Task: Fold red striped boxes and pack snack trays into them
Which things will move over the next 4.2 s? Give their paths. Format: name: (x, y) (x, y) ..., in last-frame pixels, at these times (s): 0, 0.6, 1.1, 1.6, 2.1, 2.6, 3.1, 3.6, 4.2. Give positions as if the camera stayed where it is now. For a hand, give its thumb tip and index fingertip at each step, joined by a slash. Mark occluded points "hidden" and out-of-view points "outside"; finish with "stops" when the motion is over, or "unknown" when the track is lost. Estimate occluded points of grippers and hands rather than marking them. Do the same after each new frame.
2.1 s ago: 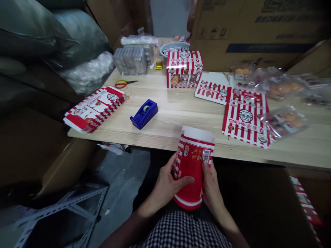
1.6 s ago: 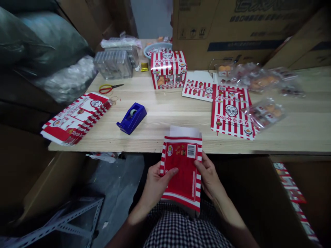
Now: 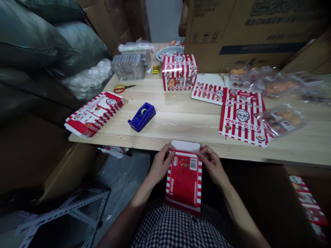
red striped box: (184, 178) (181, 178) (180, 177) (182, 177) (185, 180) (186, 179) (187, 181) (185, 185) (184, 184)
left hand: (174, 152)/(175, 151) (169, 152)/(169, 158) (171, 149)/(172, 143) (174, 149)/(177, 143) (177, 153)/(182, 151) (181, 150)/(184, 150) (180, 162)/(188, 152) (176, 169)/(184, 161) (170, 166)/(176, 161)
right hand: (199, 154)/(201, 157) (194, 153)/(198, 159) (191, 151)/(192, 141) (192, 149)/(189, 143) (199, 154)/(192, 155) (196, 152)/(187, 149) (200, 160)/(191, 155) (196, 169)/(188, 162) (194, 169)/(188, 163)

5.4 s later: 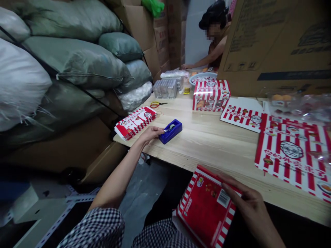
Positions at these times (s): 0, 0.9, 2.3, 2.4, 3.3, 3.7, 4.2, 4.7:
red striped box: (207, 205) (211, 189) (205, 202) (204, 192) (214, 148) (212, 147) (220, 143) (222, 140)
clear wrapped snack tray: (325, 165) (325, 165) (325, 165) (325, 165) (325, 165) (325, 165) outside outside
left hand: (167, 132)/(165, 134) (189, 170)/(189, 165) (212, 174)/(219, 164) (207, 170)/(209, 149) (212, 156)/(214, 142) (213, 159)/(218, 149) (213, 156)/(219, 139) (222, 149)/(223, 130)
right hand: (225, 186)/(220, 177) (226, 192)/(225, 186) (228, 181)/(229, 166) (238, 172)/(237, 163) (240, 147)/(238, 145) (244, 150)/(245, 146) outside outside

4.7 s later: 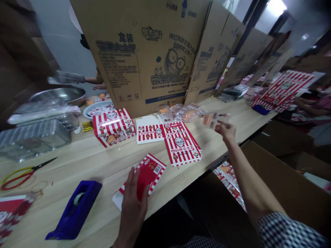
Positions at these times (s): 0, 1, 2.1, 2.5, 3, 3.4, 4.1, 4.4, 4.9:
red striped box: (142, 180) (143, 183) (150, 195) (152, 196) (151, 195) (151, 195) (149, 197) (146, 197) (139, 194)
clear wrapped snack tray: (215, 120) (101, 235) outside outside (107, 244) (104, 247) (116, 230) (123, 220) hidden
left hand: (147, 186)/(138, 170) outside outside outside outside outside/(75, 247) (100, 243)/(97, 232) (124, 215)/(126, 204) (132, 206)/(121, 187)
right hand: (217, 123)/(217, 123) (117, 222)/(117, 204) (160, 207)/(135, 186) (161, 211)/(136, 190) (159, 212)/(136, 191) (157, 214)/(137, 193) (154, 215)/(135, 191) (149, 217)/(132, 192) (138, 214)/(157, 164)

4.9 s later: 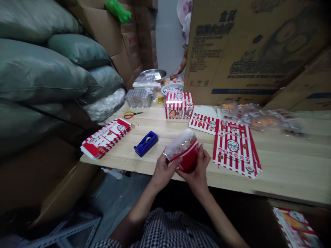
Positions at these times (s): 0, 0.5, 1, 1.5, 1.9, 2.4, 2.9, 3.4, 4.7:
red striped box: (185, 155) (196, 160) (194, 161) (193, 161) (194, 158) (190, 167) (182, 200) stops
left hand: (180, 158)/(175, 143) (183, 155)/(190, 147) (185, 156)/(189, 149) (183, 155)/(187, 153) (183, 153)/(187, 150) (182, 148)/(186, 142) (173, 170)/(174, 166) (176, 174)/(179, 169) (178, 173)/(183, 173)
right hand: (178, 167)/(206, 145) (213, 159)/(210, 152) (207, 158)/(207, 152) (208, 159)/(206, 154) (210, 157)/(205, 150) (205, 151)/(203, 147) unknown

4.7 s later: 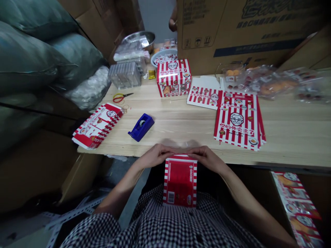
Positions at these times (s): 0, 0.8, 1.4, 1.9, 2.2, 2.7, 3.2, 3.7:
red striped box: (180, 180) (181, 182) (183, 179) (177, 171) (174, 165) (168, 166) (177, 166) (193, 168)
left hand: (175, 156)/(181, 155) (151, 141)/(150, 131) (129, 131)/(132, 132) (128, 139)/(128, 142) (146, 150)/(149, 149) (170, 161)/(158, 148) (171, 164)/(163, 147) (179, 172)/(183, 162)
right hand: (188, 156)/(184, 157) (187, 159)/(182, 154) (194, 160)/(190, 153) unknown

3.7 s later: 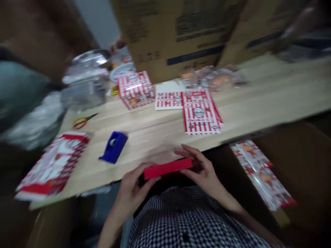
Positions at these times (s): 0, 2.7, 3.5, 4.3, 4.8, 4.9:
red striped box: (53, 164) (50, 164) (163, 149) (170, 158) (165, 174) (166, 176)
left hand: (157, 179)/(159, 168) (65, 171)/(67, 169) (158, 155)/(150, 143) (164, 163)/(164, 155) (151, 154)/(145, 146) (152, 157)/(147, 149)
right hand: (184, 170)/(185, 148) (174, 162)/(171, 156) (175, 141)/(172, 134) (174, 148)/(175, 138) (171, 161)/(169, 150) (174, 160)/(174, 143)

